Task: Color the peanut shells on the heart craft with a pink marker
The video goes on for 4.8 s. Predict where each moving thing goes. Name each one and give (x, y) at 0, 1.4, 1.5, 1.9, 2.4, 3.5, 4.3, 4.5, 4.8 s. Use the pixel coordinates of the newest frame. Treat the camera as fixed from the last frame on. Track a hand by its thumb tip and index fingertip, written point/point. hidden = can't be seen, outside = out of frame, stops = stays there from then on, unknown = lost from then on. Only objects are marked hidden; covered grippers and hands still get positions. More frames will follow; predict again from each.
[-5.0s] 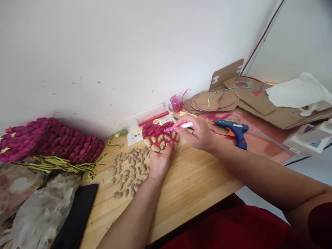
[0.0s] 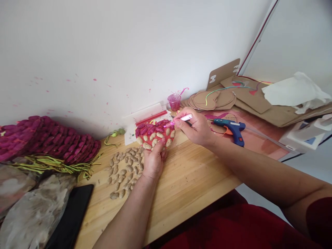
pink and white marker: (178, 121) (172, 132) (173, 133) (173, 133) (173, 132) (175, 129) (173, 133) stops
right hand: (174, 121)/(175, 123) (167, 134)/(169, 136) (168, 135)/(170, 136) (168, 134)/(170, 135) (168, 134)/(168, 135) (170, 130)/(172, 132) (168, 134)/(171, 136) stops

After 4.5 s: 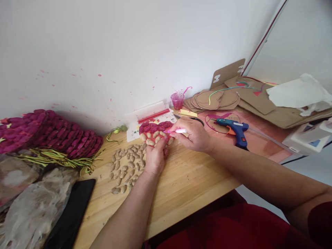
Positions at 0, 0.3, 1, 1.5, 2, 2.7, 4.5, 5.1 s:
pink and white marker: (176, 131) (177, 129) (178, 125) (180, 123) (182, 122) (184, 119) (185, 114) (183, 85)
left hand: (170, 135)/(163, 139) (168, 134)/(160, 141) (170, 134)/(161, 141) (170, 134)/(161, 139) (171, 134)/(160, 141) (169, 135)/(156, 144) (169, 134)/(160, 137) (167, 132)/(160, 129)
right hand: (171, 133)/(172, 134) (172, 131)/(174, 132) (174, 126)/(177, 126) (176, 124)/(178, 125) (176, 123)/(179, 124) (179, 118)/(182, 120) (182, 112)/(183, 114) (179, 86)/(179, 87)

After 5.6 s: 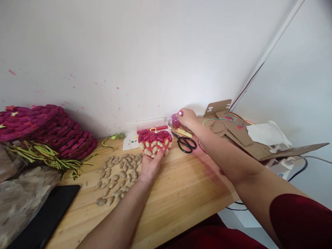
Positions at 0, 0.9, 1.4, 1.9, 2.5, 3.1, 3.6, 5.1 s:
pink and white marker: (179, 115) (189, 111) (186, 132) (183, 138) (182, 140) (183, 139) (181, 141) (178, 143)
left hand: (165, 146)/(162, 142) (166, 146)/(159, 144) (168, 149)/(164, 144) (170, 149)/(167, 145) (169, 150)/(167, 147) stops
right hand: (178, 115)/(178, 115) (190, 102)/(187, 110) (182, 129)/(184, 130) (179, 136)/(180, 138) (177, 139)/(180, 142) (177, 139)/(180, 141) (175, 141)/(178, 143) (174, 143)/(176, 145)

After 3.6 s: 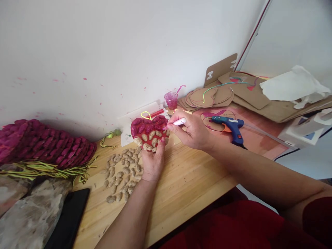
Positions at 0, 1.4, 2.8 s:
left hand: (165, 137)/(164, 134) (162, 136)/(162, 135) (158, 134)/(152, 146)

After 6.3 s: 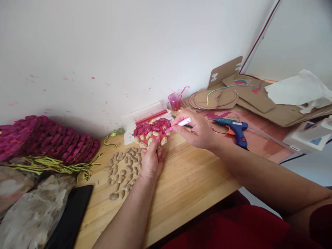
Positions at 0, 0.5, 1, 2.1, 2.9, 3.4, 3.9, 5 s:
pink and white marker: (178, 125) (180, 122) (179, 123) (181, 120) (185, 116) stops
right hand: (173, 125)/(175, 126) (173, 124)/(175, 125) (174, 122)/(176, 123) (176, 119)/(179, 121) (177, 116)/(181, 117) stops

